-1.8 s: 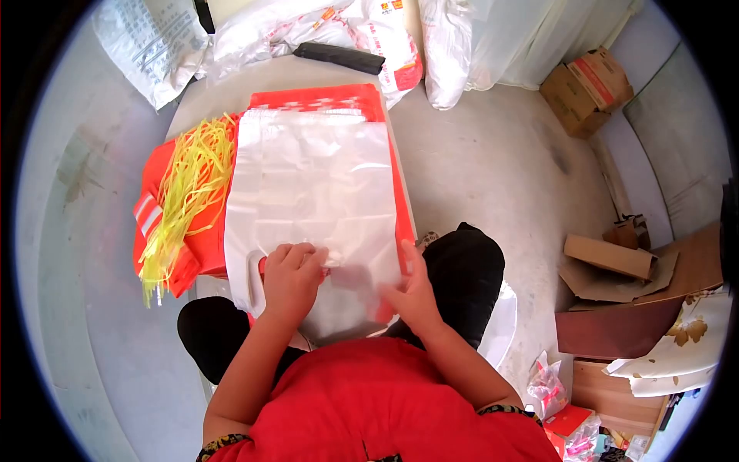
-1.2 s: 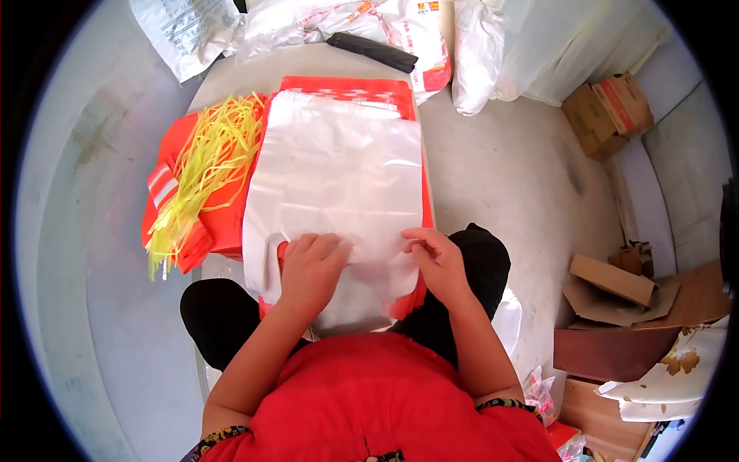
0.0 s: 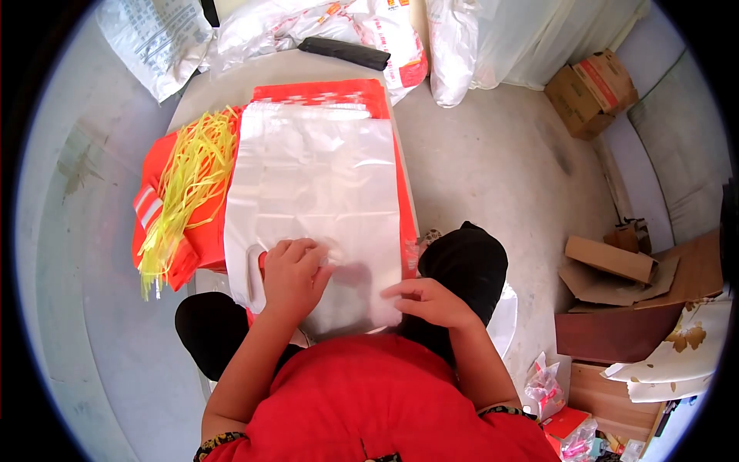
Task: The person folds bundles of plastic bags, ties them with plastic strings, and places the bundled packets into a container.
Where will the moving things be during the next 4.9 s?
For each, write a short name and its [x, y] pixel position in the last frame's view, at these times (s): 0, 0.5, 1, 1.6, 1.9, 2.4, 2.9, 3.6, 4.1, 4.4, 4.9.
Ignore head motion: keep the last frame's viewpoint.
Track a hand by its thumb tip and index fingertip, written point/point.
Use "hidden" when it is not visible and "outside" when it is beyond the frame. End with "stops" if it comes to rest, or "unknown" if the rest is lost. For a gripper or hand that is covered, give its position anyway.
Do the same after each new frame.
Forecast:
left hand: [320, 264]/[325, 251] [316, 262]/[323, 236] [316, 279]/[323, 271] [324, 290]/[332, 279] [324, 279]/[332, 269] [325, 254]/[326, 245] [320, 266]/[322, 243] [302, 261]/[311, 239] [276, 237]/[274, 224] [266, 221]/[264, 205] [266, 221]/[258, 201]
right hand: [396, 305]/[382, 296] [384, 268]/[366, 257] [383, 245]/[364, 242] [343, 240]/[330, 230] [337, 240]/[325, 229] [337, 235]/[329, 228] [346, 269]/[337, 252] [347, 252]/[339, 241] [355, 210]/[359, 211] [352, 190]/[359, 197] [388, 209]/[393, 182]

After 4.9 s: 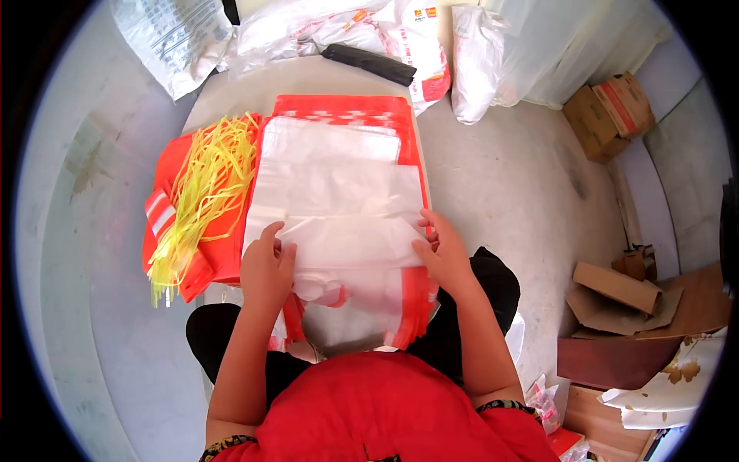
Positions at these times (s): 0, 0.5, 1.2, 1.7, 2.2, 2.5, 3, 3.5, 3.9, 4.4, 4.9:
bundle of white plastic bags: [346, 219] [348, 219] [350, 218] [348, 255] [350, 258] [351, 262] [348, 260] [345, 266] [344, 267] [345, 267] [354, 247]
left hand: [289, 248]/[281, 225] [292, 256]/[289, 242] [287, 267]/[293, 249] [289, 294]/[294, 287] [289, 302]/[309, 282] [289, 302]/[308, 287] [286, 304]/[304, 290] [278, 302]/[299, 288] [273, 303]/[293, 289] [274, 284]/[285, 277] [288, 238]/[273, 199]
right hand: [414, 243]/[420, 215] [420, 257]/[416, 243] [424, 259]/[416, 246] [422, 296]/[411, 274] [423, 295]/[400, 280] [419, 301]/[405, 276] [415, 290]/[398, 263] [411, 306]/[389, 285] [406, 310]/[382, 292] [403, 305]/[386, 284] [417, 250]/[419, 230]

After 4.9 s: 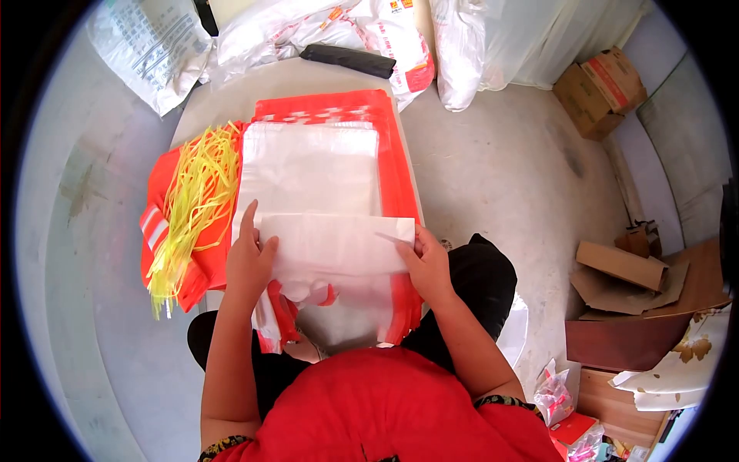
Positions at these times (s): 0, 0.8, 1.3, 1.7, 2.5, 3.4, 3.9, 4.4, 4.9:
bundle of white plastic bags: [337, 244] [339, 244] [356, 239] [368, 251] [365, 263] [357, 260] [356, 263] [367, 265] [359, 254]
left hand: [271, 240]/[254, 203] [328, 281]/[334, 246] [320, 265]/[326, 248] [354, 269]/[356, 252] [366, 308]/[335, 267] [357, 319]/[357, 273] [354, 322]/[355, 281] [363, 325]/[363, 284] [293, 351]/[316, 331]
right hand: [401, 241]/[403, 222] [387, 269]/[369, 246] [415, 233]/[420, 199] [406, 229]/[415, 202] [371, 243]/[382, 199] [352, 221]/[337, 210] [339, 218]/[330, 192] [379, 260]/[388, 222] [368, 252]/[361, 231]

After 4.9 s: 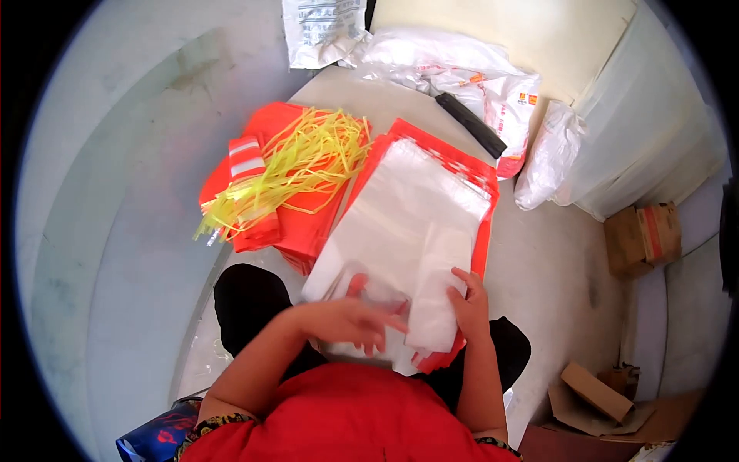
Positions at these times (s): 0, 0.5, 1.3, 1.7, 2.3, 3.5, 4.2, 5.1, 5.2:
bundle of white plastic bags: [439, 289] [442, 289] [455, 284] [457, 287] [450, 275] [459, 283] stops
yellow plastic string: hidden hidden [421, 219] [405, 234] [408, 234] [440, 250] [453, 267] [449, 268] [446, 269]
left hand: [379, 341]/[403, 332] [280, 225]/[260, 204] [436, 325]/[447, 306] [435, 310]/[430, 293] [426, 286]/[435, 256] [424, 270]/[431, 253] [463, 263]/[473, 250] [452, 266]/[449, 264] [449, 266]/[445, 264]
right hand: [449, 291]/[452, 272] [448, 295]/[452, 276] [469, 289]/[472, 264] [468, 289]/[475, 267] [481, 295]/[486, 277] [454, 268]/[449, 260] [452, 269]/[448, 263] [468, 268]/[466, 262] [463, 270]/[461, 262]

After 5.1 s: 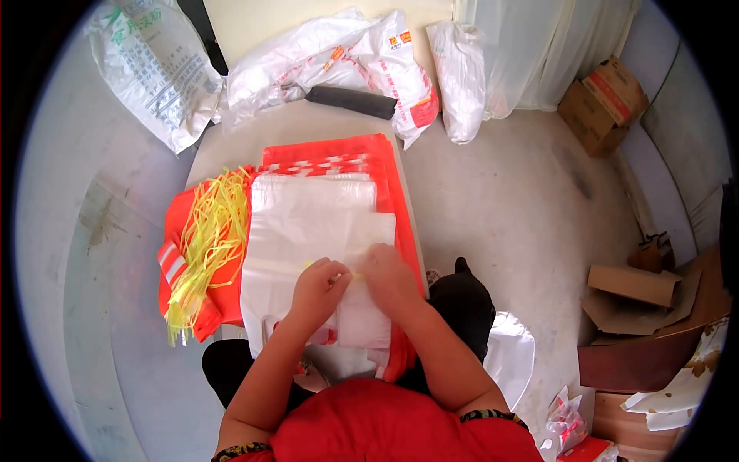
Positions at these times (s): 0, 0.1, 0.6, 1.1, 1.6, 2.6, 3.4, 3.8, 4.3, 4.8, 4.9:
left hand: [347, 276]/[344, 275] [345, 278]/[343, 276] [335, 275]/[335, 274] [334, 275]/[331, 280] [331, 279]/[327, 279] [342, 280]/[339, 277] [343, 281]/[339, 279] [342, 282]/[338, 281] [323, 275]/[321, 276] [344, 311]/[346, 288] [351, 318]/[350, 294]
right hand: [367, 269]/[362, 263] [366, 272]/[360, 264] [362, 276]/[359, 271] [355, 278]/[354, 272] [354, 276]/[354, 269] [355, 284]/[353, 274] [354, 277]/[350, 268] [356, 280]/[351, 275] [363, 292]/[361, 287] [390, 284]/[395, 254] [389, 289]/[394, 257]

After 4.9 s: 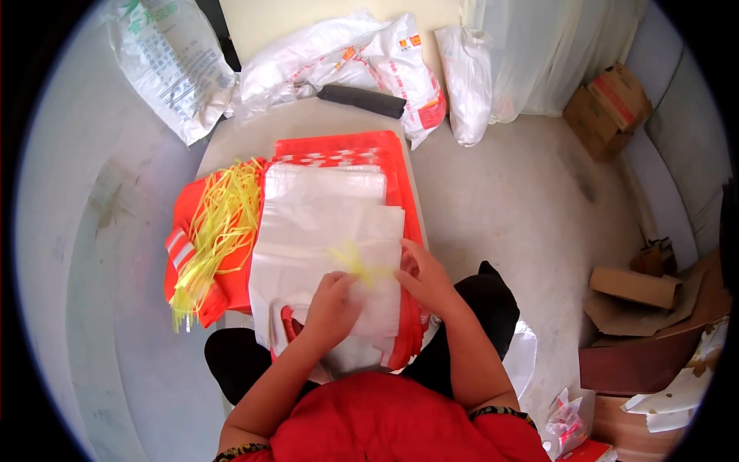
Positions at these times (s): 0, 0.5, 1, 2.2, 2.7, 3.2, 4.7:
bundle of white plastic bags: [375, 275] [357, 312] [380, 328] [484, 364] [478, 369] stops
yellow plastic string: [365, 273] [358, 308] [381, 328] [483, 362] [477, 370] stops
left hand: [359, 301]/[359, 277] [342, 316]/[355, 306] [366, 337]/[373, 325] [337, 373]/[338, 372] [338, 370]/[338, 370] [339, 370]/[338, 369] [330, 374]/[333, 376]
right hand: [396, 274]/[401, 244] [392, 309]/[390, 272] [397, 361]/[405, 318] [486, 382]/[490, 374] [477, 396]/[478, 388] [479, 385]/[481, 384] [480, 385]/[474, 387]

